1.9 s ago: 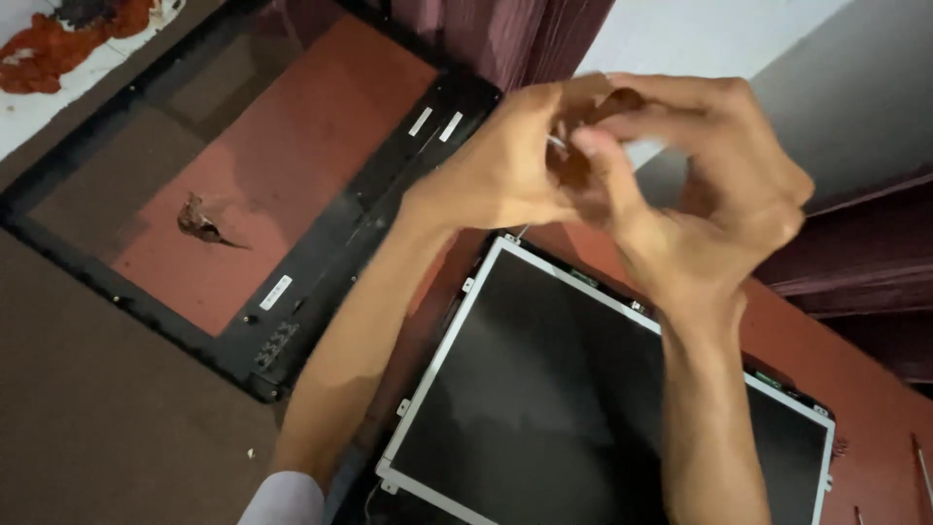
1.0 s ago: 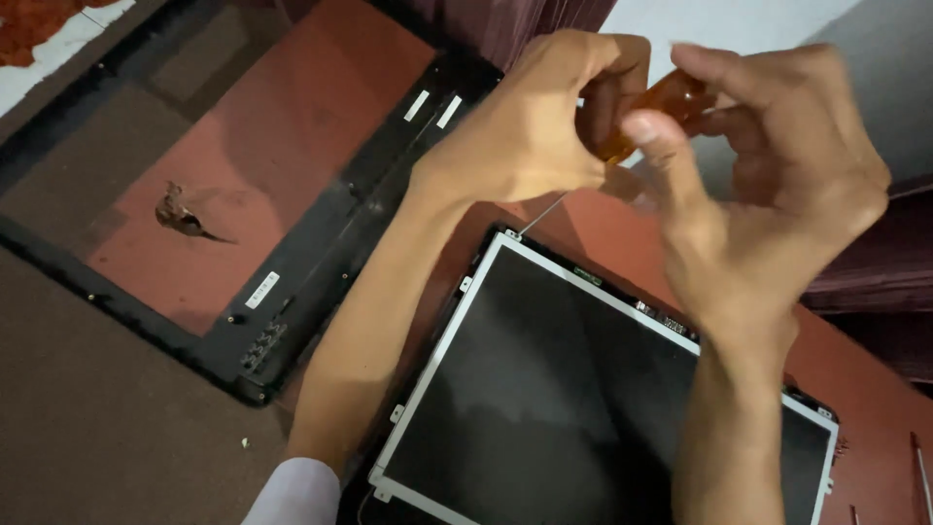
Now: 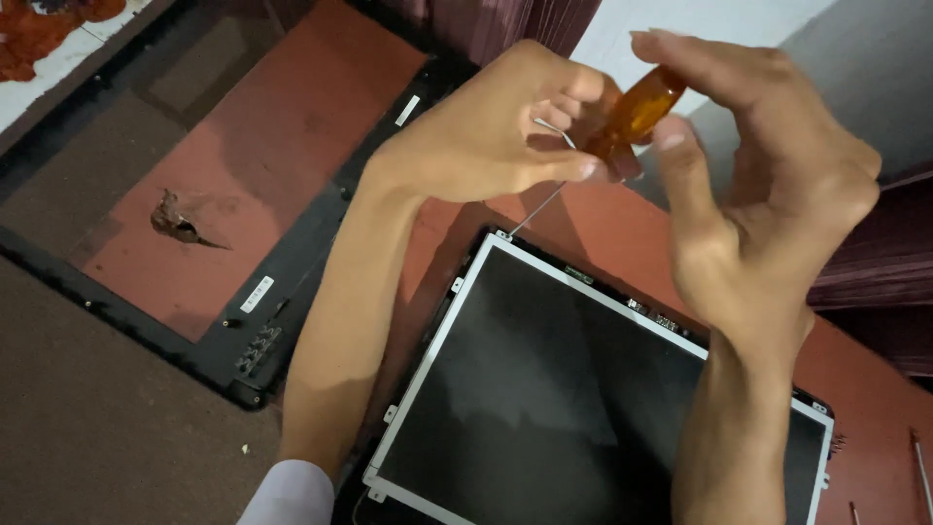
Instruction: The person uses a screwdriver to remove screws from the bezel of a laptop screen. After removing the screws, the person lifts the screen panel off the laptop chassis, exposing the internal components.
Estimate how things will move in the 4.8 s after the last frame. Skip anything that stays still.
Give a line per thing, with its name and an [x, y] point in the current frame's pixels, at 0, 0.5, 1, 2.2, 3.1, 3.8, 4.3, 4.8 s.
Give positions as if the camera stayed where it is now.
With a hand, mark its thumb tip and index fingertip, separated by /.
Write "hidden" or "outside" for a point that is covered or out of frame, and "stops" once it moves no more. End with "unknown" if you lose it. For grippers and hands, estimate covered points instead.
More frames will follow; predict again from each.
orange-handled screwdriver: [598, 149] [609, 164] [605, 160] [787, 207] [647, 413] stops
small black screw: [509, 236] [509, 236] [509, 236] [530, 250] outside hidden hidden hidden
left hand: [622, 181]/[637, 157] [630, 201]/[608, 166] [652, 211]/[613, 146] [522, 267]/[540, 242] outside outside/[710, 489] [628, 494]/[622, 495] [615, 493]/[620, 494]
right hand: [660, 100]/[673, 50] [644, 115]/[693, 56] [609, 124]/[639, 99] outside outside outside/[928, 518] [872, 451]/[864, 440] [867, 447]/[854, 433]

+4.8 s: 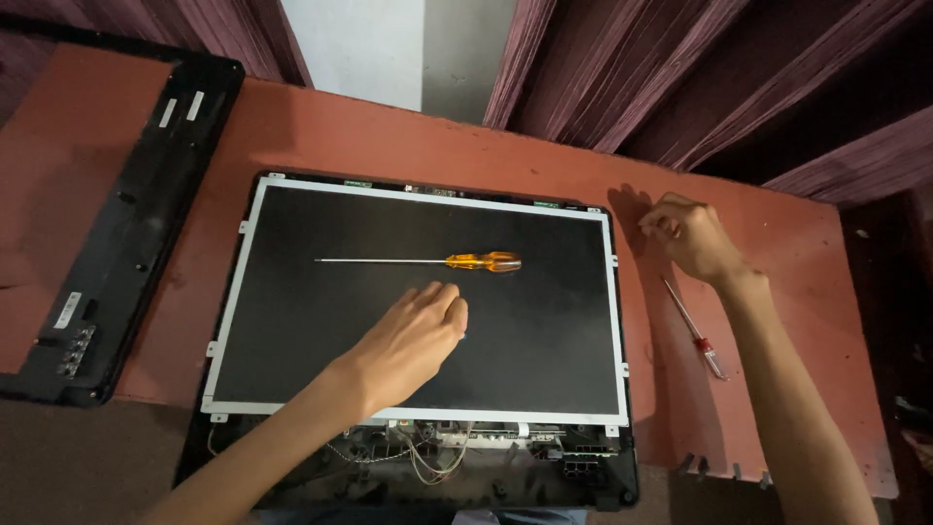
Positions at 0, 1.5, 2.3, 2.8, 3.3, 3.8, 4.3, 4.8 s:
orange-handled screwdriver: [442, 261] [454, 250] [799, 332] [728, 324] [729, 332] [720, 364] [735, 355] [716, 370]
left hand: [435, 332]/[442, 332] outside [570, 356]/[604, 314] [643, 371]/[654, 369] [640, 368]/[651, 369] [733, 369]/[775, 337] [774, 400]/[815, 354] [775, 393]/[789, 340]
right hand: [656, 231]/[645, 226] [462, 266]/[455, 249] [886, 341]/[872, 323] [751, 298]/[811, 244] [739, 326]/[810, 245] [775, 403]/[745, 382] [856, 363]/[805, 341] [812, 402]/[786, 370]

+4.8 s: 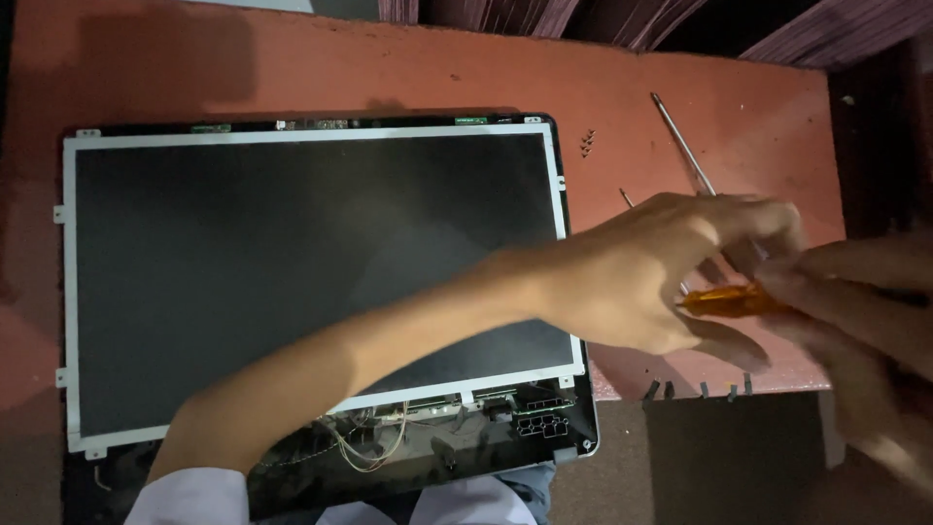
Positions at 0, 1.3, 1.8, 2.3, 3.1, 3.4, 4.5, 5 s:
orange-handled screwdriver: [688, 303] [683, 303] [690, 294] [702, 280] [693, 104] [692, 99] [688, 106] [698, 82]
left hand: [756, 363]/[779, 291] [758, 373]/[798, 307] [755, 352]/[754, 312] [694, 316]/[716, 291] [596, 191]/[610, 175] [598, 190]/[609, 176] [745, 154]/[686, 70] [723, 90]/[739, 63]
right hand: [795, 317]/[768, 283] [811, 295]/[735, 275] [785, 298]/[763, 260] [875, 215]/[843, 204] [764, 31]/[779, 42] [760, 28]/[776, 44] [732, 15]/[760, 36] [774, 12]/outside

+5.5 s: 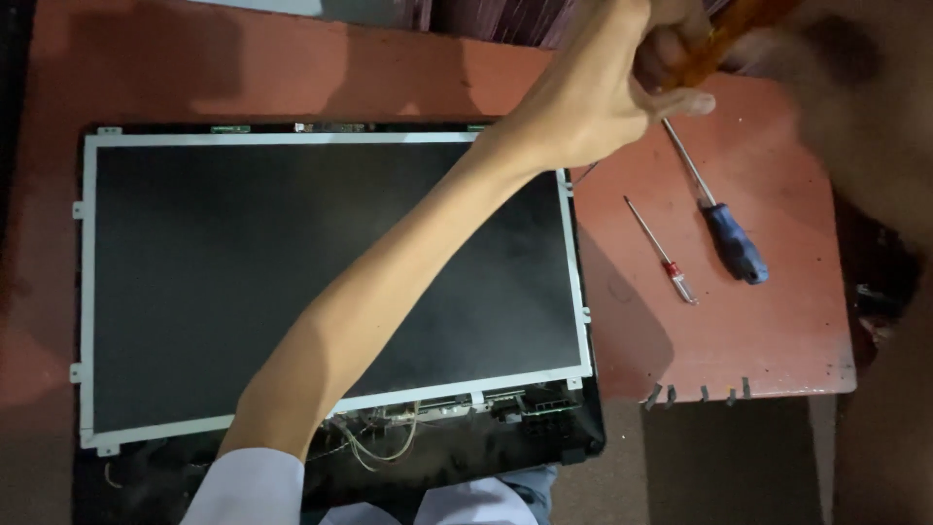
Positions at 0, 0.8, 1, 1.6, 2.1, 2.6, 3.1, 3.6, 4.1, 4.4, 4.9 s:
orange-handled screwdriver: [679, 82] [699, 81] [687, 92] [699, 113] [696, 99] [706, 109] [689, 99] [703, 88] [716, 89] [697, 90] [701, 115]
left hand: [719, 99]/[693, 69] [746, 127]/[716, 89] [754, 144]/[670, 71] [755, 164]/[711, 87] [759, 120]/[736, 76] [761, 117]/[711, 83] [761, 109]/[775, 34] [741, 121]/[736, 51] [741, 110]/[788, 38] [747, 124]/[706, 75] [748, 171]/[711, 102]
right hand: [707, 39]/[725, 46] [770, 85]/[720, 3] [699, 38]/[739, 62] [747, 81]/[752, 38] [806, 67]/[714, 81] [711, 41]/[770, 56] [752, 29]/[704, 59] [760, 11]/[772, 25] [839, 52]/[724, 30] [769, 28]/[795, 4] [826, 81]/[807, 83]

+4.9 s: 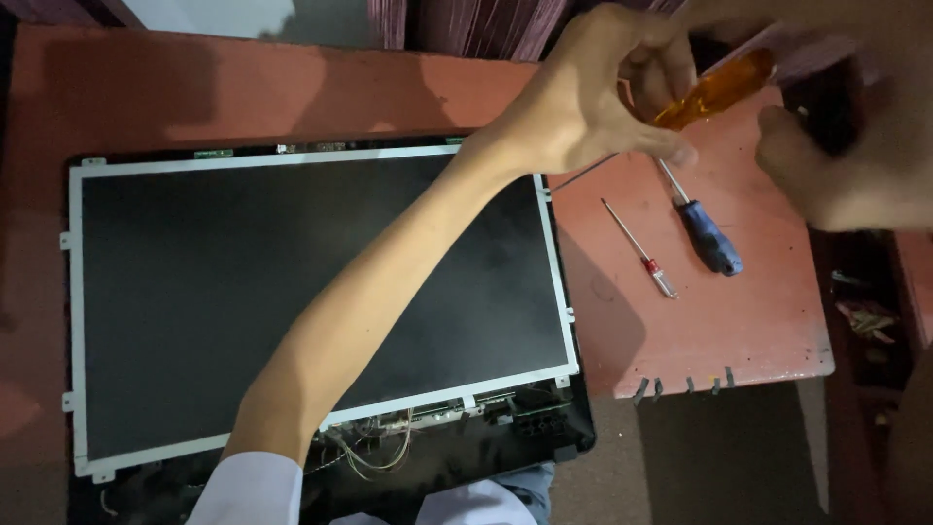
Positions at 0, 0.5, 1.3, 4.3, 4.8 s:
orange-handled screwdriver: [665, 121] [650, 131] [641, 118] [729, 125] [712, 81]
left hand: [711, 172]/[671, 110] [708, 121]/[724, 102] [699, 135]/[658, 94] [559, 190]/[563, 179] [526, 181]/[540, 185]
right hand: [778, 84]/[760, 87] [791, 87]/[679, 100] [744, 88]/[657, 93] [840, 50]/[822, 35] outside/[775, 28]

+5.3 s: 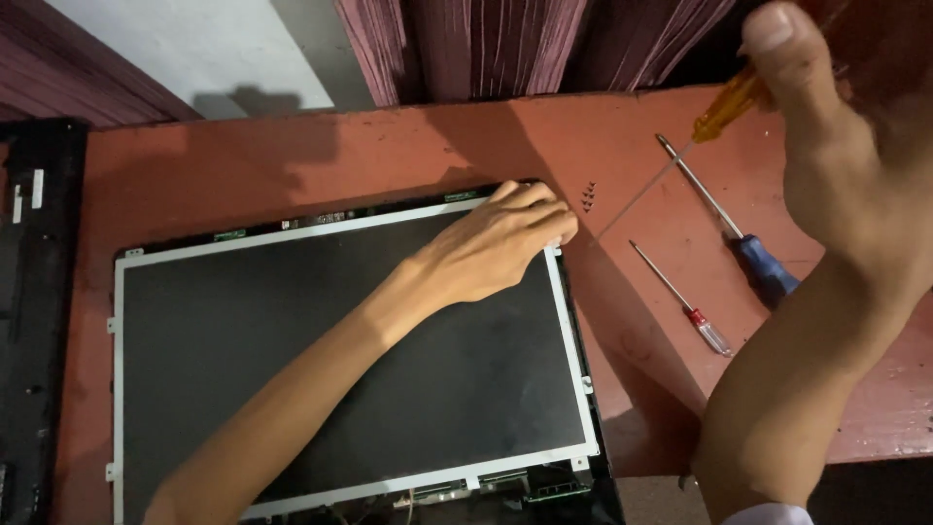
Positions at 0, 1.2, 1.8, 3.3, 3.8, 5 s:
orange-handled screwdriver: [701, 133] [728, 93] [704, 109] [622, 155] [625, 175] [599, 165]
left hand: [529, 229]/[550, 248] [558, 210]/[570, 204] [560, 219]/[562, 219] [556, 246]/[556, 249] [567, 252]/[575, 245] [566, 249]/[576, 241]
right hand: outside/[794, 74] [877, 2]/[805, 17] [784, 47]/[754, 47] [666, 80]/[639, 26] [605, 145]/[656, 62] [604, 200]/[627, 78]

